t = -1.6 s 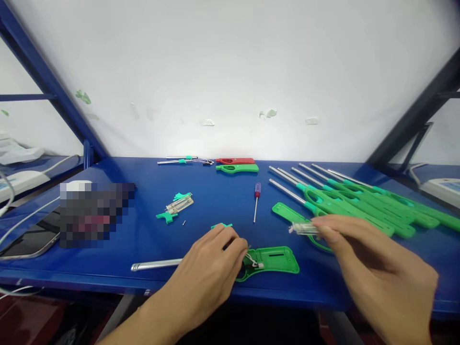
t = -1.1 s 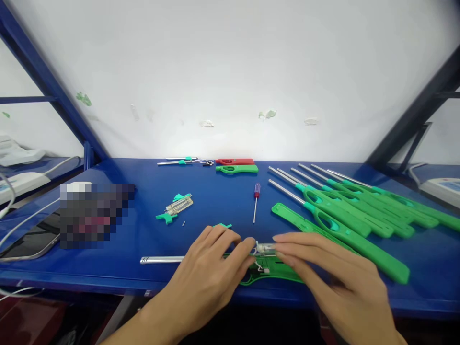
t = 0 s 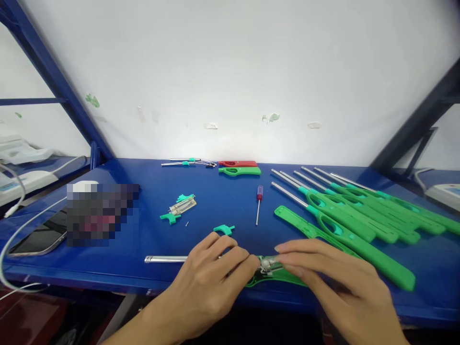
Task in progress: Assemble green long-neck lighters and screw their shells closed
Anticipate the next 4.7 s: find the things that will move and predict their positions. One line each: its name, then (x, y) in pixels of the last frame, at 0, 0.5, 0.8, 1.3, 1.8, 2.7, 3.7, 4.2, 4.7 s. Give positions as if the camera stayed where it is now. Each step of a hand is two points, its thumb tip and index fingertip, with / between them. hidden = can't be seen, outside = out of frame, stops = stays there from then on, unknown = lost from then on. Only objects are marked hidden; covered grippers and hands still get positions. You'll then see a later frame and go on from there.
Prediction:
clear plastic fuel tank: (272, 263) (273, 259) (270, 270) (259, 251) (203, 213) (199, 216) stops
green lighter shell half: (267, 274) (264, 270) (264, 270) (264, 270) (265, 269) (262, 270) (264, 267) stops
metal lighter neck with teal collar and wires: (184, 259) (165, 259) (165, 259) (165, 259) (165, 259) (200, 260) (201, 255) (203, 227) (195, 160)
left hand: (243, 260)/(258, 266) (190, 208)/(198, 207) (249, 272)/(253, 240) (237, 254)/(249, 249) (196, 215)/(196, 217) (213, 250)/(224, 241) (172, 276)/(231, 250) (182, 242)/(224, 219) (202, 167)/(201, 159)
right hand: (290, 260)/(278, 268) (290, 258)/(278, 264) (289, 271)/(276, 279) (294, 277)/(284, 272) (292, 262)/(288, 275) (267, 269)/(260, 262) (263, 272)/(255, 253) (263, 270)/(255, 248) (263, 272)/(255, 254)

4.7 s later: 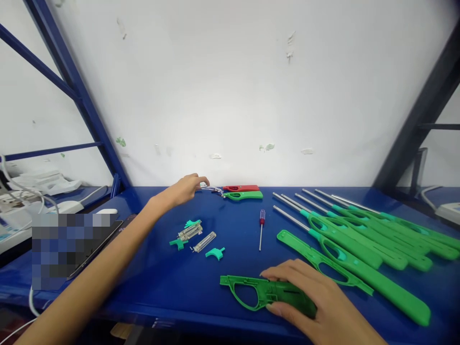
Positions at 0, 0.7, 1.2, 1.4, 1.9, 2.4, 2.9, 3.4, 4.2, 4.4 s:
green lighter shell half: (267, 292) (266, 293) (266, 293) (267, 293) (275, 272) (293, 269) (247, 195) (252, 200) stops
metal lighter neck with teal collar and wires: (202, 188) (199, 188) (201, 188) (201, 188) (193, 190) stops
green lighter shell cover: (318, 260) (318, 260) (318, 260) (318, 260) (318, 260) (318, 260) (318, 260) (318, 260) (338, 257) (321, 227)
left hand: (208, 193)/(207, 186) (202, 199)/(202, 191) (202, 199)/(202, 191) (203, 197)/(203, 189) (228, 188)/(229, 184) (276, 275)/(292, 267) (248, 207)/(247, 199) (252, 207)/(251, 197) (299, 249)/(308, 252) (291, 233)/(297, 235)
right hand: (268, 301)/(259, 281) (268, 302)/(259, 288) (268, 300)/(261, 288) (268, 297)/(262, 285) (279, 279)/(276, 270) (293, 268)/(300, 243) (315, 257)/(306, 242) (317, 259)/(303, 246) (381, 283)/(354, 293) unknown

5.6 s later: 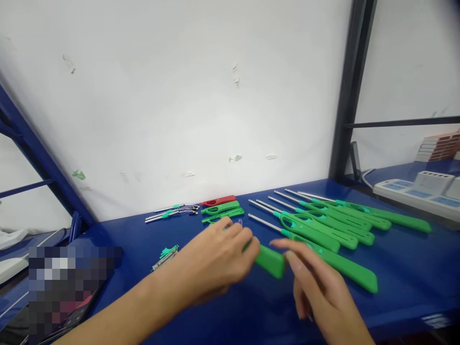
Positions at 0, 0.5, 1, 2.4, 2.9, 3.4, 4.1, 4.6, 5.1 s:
clear plastic fuel tank: (181, 269) (181, 269) (181, 269) (183, 266) (169, 258) stops
green lighter shell cover: (255, 252) (225, 208) (228, 210) (221, 215) stops
teal plastic trigger: (193, 279) (193, 279) (193, 279) (190, 272) (173, 264) stops
green long-neck lighter: (316, 251) (316, 251) (316, 251) hidden hidden (241, 324) (207, 303) (208, 300) (214, 305)
small screwdriver with purple-red handle: (239, 222) (239, 222) (239, 222) (239, 222) (239, 222) (239, 222) (248, 241) (249, 216) (258, 254)
left hand: (244, 253)/(248, 246) (228, 215)/(226, 207) (231, 217)/(231, 210) (184, 273)/(196, 270) (170, 263)/(183, 255) (215, 334)/(229, 303) (200, 319)/(208, 287) (196, 311)/(211, 294) (198, 314)/(215, 296)
right hand: (285, 256)/(274, 249) (289, 251)/(282, 231) (285, 256)/(276, 237) unknown

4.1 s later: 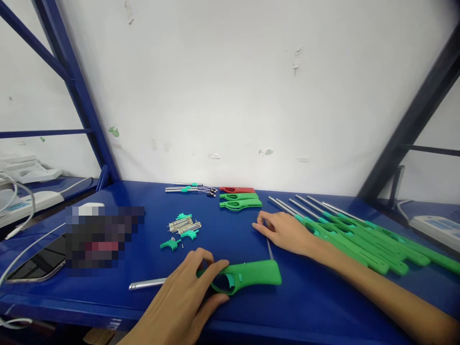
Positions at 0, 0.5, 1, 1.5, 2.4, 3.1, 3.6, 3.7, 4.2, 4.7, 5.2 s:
small screwdriver with purple-red handle: (266, 234) (292, 210) (301, 250) (306, 253) (303, 259) (301, 260) (302, 261) (302, 261) (302, 258) (305, 261) (303, 258)
left hand: (225, 291)/(230, 265) (222, 282)/(233, 272) (218, 285)/(235, 274) (220, 288)/(234, 276) (222, 288)/(237, 279) stops
right hand: (255, 231)/(254, 220) (284, 218)/(282, 196) (298, 252)/(302, 231) (300, 256)/(309, 235) (297, 263)/(297, 235) (295, 267)/(300, 246) (294, 263)/(302, 239) (294, 267)/(303, 246) (298, 266)/(305, 241) (299, 266)/(315, 249) (301, 265)/(310, 241)

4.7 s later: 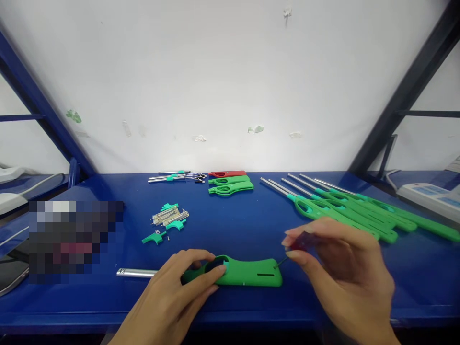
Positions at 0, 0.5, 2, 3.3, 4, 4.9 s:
small screwdriver with purple-red handle: (297, 245) (295, 241) (293, 237) (297, 245) (294, 239) (299, 239)
right hand: (291, 249)/(309, 233) (292, 248)/(303, 224) (293, 247)/(300, 216) (283, 250)/(313, 225) (286, 250)/(310, 213) (290, 248)/(318, 212)

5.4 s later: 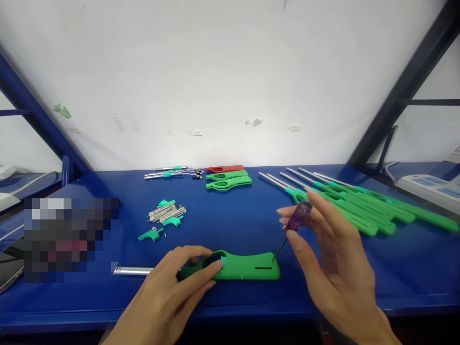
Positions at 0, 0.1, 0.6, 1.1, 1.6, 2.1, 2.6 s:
small screwdriver with purple-red handle: (293, 226) (292, 229) (296, 239) (303, 237) (301, 236) (312, 239) (297, 253)
right hand: (290, 239)/(310, 196) (287, 242)/(305, 200) (285, 246)/(306, 219) (296, 242)/(311, 210) (296, 245)/(317, 204) (309, 240)/(335, 195) (274, 254)/(273, 264)

